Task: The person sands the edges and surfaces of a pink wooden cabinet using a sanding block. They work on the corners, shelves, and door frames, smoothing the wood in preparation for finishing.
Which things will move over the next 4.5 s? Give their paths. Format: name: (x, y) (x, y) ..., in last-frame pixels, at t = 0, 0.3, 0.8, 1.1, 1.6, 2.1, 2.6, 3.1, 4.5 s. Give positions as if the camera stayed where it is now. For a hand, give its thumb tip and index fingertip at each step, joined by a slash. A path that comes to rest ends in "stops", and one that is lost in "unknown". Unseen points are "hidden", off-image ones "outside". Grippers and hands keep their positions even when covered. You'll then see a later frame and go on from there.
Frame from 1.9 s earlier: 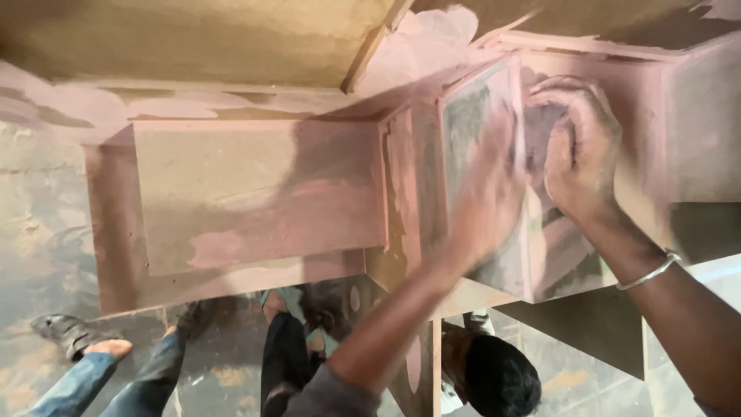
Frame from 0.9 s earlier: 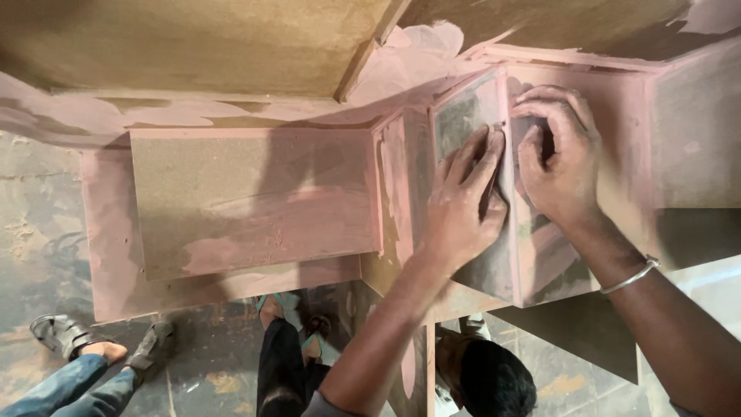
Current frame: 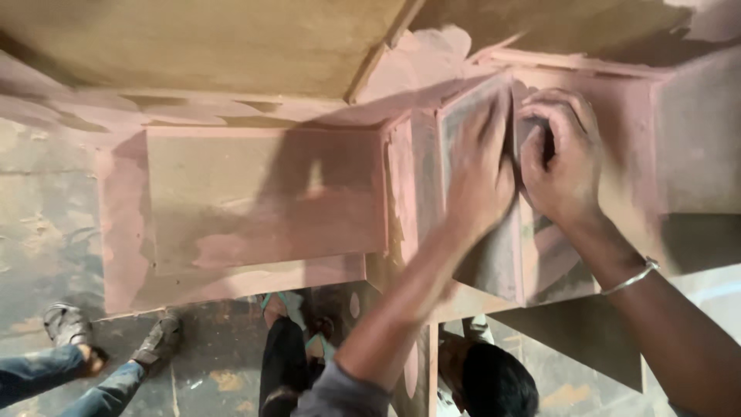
thin piece of sandpaper: (496, 130) (495, 117) (497, 162) (495, 166) (496, 112) (462, 137) (501, 128) (457, 164) (487, 252)
left hand: (499, 161)/(505, 99) (498, 158)/(498, 97) (499, 172)/(506, 106) (500, 175)/(505, 107) (503, 162)/(499, 96) (470, 155)/(471, 103) (483, 160)/(480, 100) (461, 191)/(453, 142) (492, 250)/(488, 210)

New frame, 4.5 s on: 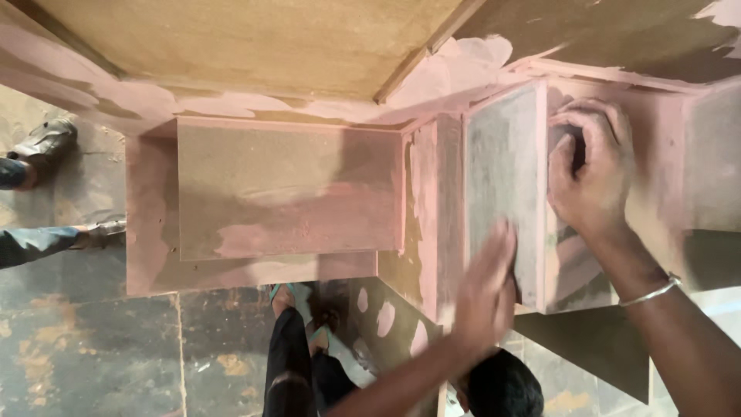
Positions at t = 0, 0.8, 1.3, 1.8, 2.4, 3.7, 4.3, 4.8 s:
dark grey sanding block: (568, 146) (566, 146) (564, 141) (564, 139) (567, 132) (579, 340) (705, 318) (670, 291)
thin piece of sandpaper: (505, 257) (492, 231) (536, 303) (480, 294) (479, 265) (525, 307) (554, 234) (551, 229)
left hand: (509, 256)/(508, 216) (542, 264)/(490, 206) (522, 310)/(505, 255) (503, 325)/(480, 279) (485, 297)/(468, 256) (547, 312)/(546, 293) (549, 266)/(572, 227) (550, 249)/(566, 213)
right hand: (567, 139)/(559, 128) (566, 137)/(557, 127) (565, 134)/(557, 124) (568, 133)/(555, 122) (569, 128)/(559, 118) (581, 347)/(578, 301) (639, 294)/(665, 264) (571, 278)/(586, 248)

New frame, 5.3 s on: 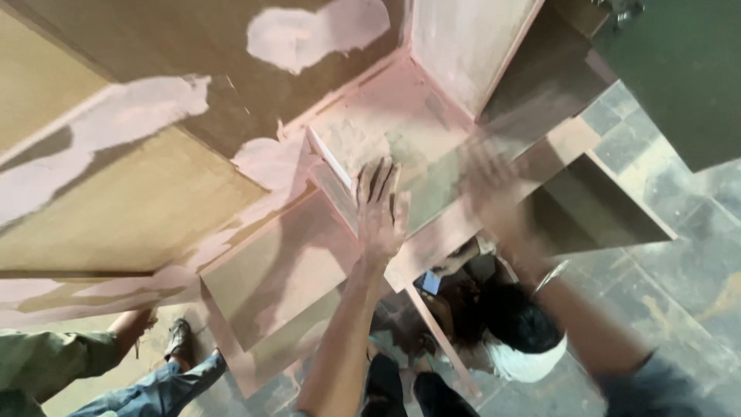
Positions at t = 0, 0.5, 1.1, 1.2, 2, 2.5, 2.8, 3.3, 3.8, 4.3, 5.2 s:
dark grey sanding block: (486, 171) (401, 226) (480, 148) (483, 151) (442, 109) (428, 95) (475, 151) (451, 111) (445, 82) (440, 87) (438, 88)
thin piece of sandpaper: (388, 183) (362, 247) (388, 163) (395, 151) (391, 154) (387, 154) (390, 151) (377, 158) (373, 168) (372, 167) (364, 168)
left hand: (403, 193)/(395, 165) (375, 256)/(367, 224) (411, 173)/(409, 143) (418, 168)/(415, 138) (416, 169)/(408, 139) (414, 167)/(407, 138) (414, 166)/(407, 137) (403, 162)/(402, 146) (402, 164)/(403, 156) (403, 163)/(404, 156) (394, 163)/(393, 165)
right hand: (459, 196)/(461, 168) (405, 225)/(397, 193) (455, 173)/(451, 140) (479, 169)/(472, 136) (444, 124)/(428, 95) (436, 114)/(424, 87) (461, 149)/(455, 121) (442, 121)/(435, 97) (434, 97)/(423, 81) (435, 97)/(419, 74) (409, 109)/(397, 91)

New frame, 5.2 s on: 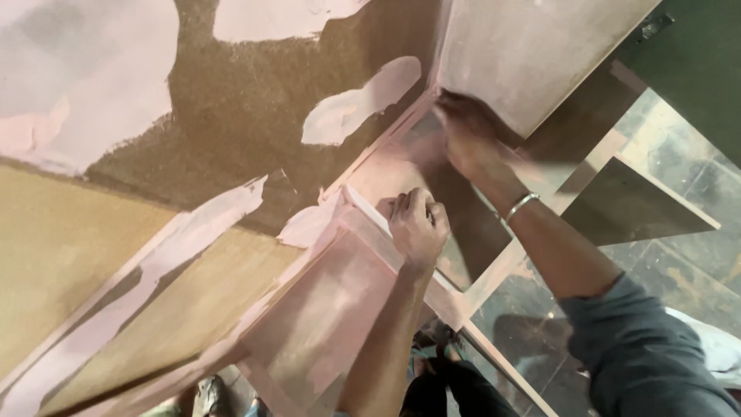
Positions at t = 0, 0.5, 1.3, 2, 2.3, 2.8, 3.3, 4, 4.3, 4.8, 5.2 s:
dark grey sanding block: (457, 116) (379, 186) (419, 147) (378, 181) (377, 185) (409, 161) (426, 131) (458, 126) (455, 125) (444, 121) (422, 158)
thin piece of sandpaper: (401, 211) (396, 241) (378, 220) (383, 224) (382, 223) (377, 226) (382, 194) (394, 182) (392, 180) (391, 183) (385, 180)
left hand: (432, 202)/(431, 205) (408, 230)/(377, 217) (411, 221)/(364, 202) (416, 227)/(369, 202) (417, 227)/(369, 201) (408, 224)/(365, 198) (399, 203)/(377, 167) (410, 186)/(393, 153) (413, 186)/(395, 155) (411, 189)/(395, 159) (408, 192)/(394, 162)
right hand: (431, 140)/(415, 124) (386, 182)/(366, 168) (412, 159)/(392, 149) (389, 184)/(376, 174) (388, 188)/(376, 175) (395, 166)/(389, 150) (413, 149)/(402, 133) (453, 144)/(443, 118) (447, 146)/(441, 114) (442, 146)/(416, 124) (431, 160)/(408, 137)

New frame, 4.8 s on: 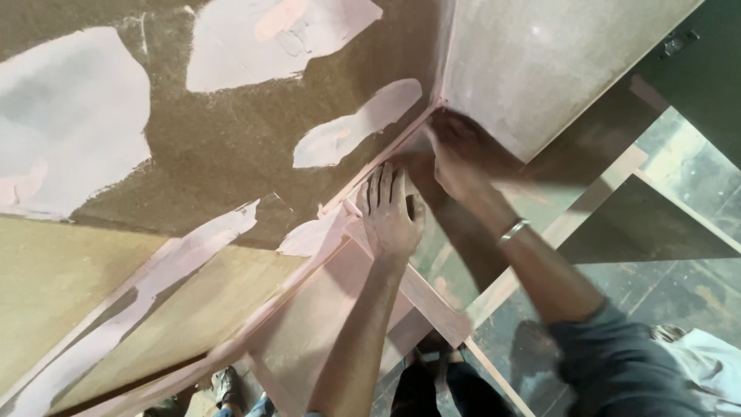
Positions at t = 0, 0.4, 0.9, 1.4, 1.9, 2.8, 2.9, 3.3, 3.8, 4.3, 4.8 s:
dark grey sanding block: (452, 133) (429, 169) (436, 169) (396, 201) (423, 184) (389, 210) (395, 214) (386, 199) (400, 206) (408, 220) (405, 223)
thin piece of sandpaper: (396, 195) (390, 191) (381, 199) (379, 244) (374, 247) (380, 243) (381, 242) (378, 242) (382, 240) (383, 242) (387, 246)
left hand: (416, 202)/(400, 171) (413, 204)/(399, 173) (390, 208)/(380, 171) (373, 249)/(377, 229) (350, 243)/(373, 223) (360, 235)/(379, 212) (359, 235)/(376, 211) (355, 238)/(376, 209) (361, 237)/(377, 211) (361, 239)/(380, 214) (368, 242)/(383, 218)
right hand: (449, 159)/(422, 136) (438, 171)/(415, 148) (413, 191)/(403, 153) (392, 205)/(384, 168) (388, 197)/(386, 166) (384, 248)/(380, 206) (390, 253)/(379, 211) (384, 235)/(369, 199) (398, 243)/(381, 206) (409, 266)/(393, 221) (410, 273)/(386, 228)

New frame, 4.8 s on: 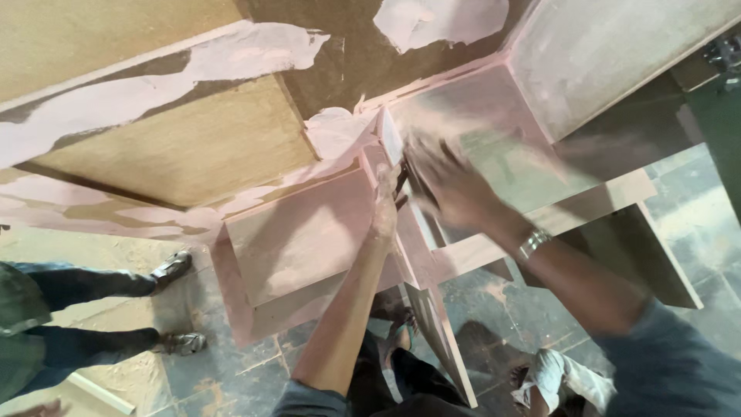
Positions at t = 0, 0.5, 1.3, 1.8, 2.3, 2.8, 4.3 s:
dark grey sanding block: (431, 160) (427, 149) (414, 139) (411, 132) (412, 133) (446, 128) (499, 102)
left hand: (382, 172)/(402, 161) (380, 178)/(393, 165) (379, 175)/(404, 169) (391, 168)/(401, 157) (405, 167)/(394, 148) (420, 181)/(397, 157) (426, 187)/(399, 158)
right hand: (415, 208)/(411, 158) (411, 196)/(409, 149) (412, 164)/(400, 133) (412, 157)/(399, 130) (416, 150)/(401, 125) (435, 124)/(424, 93) (455, 114)/(456, 92)

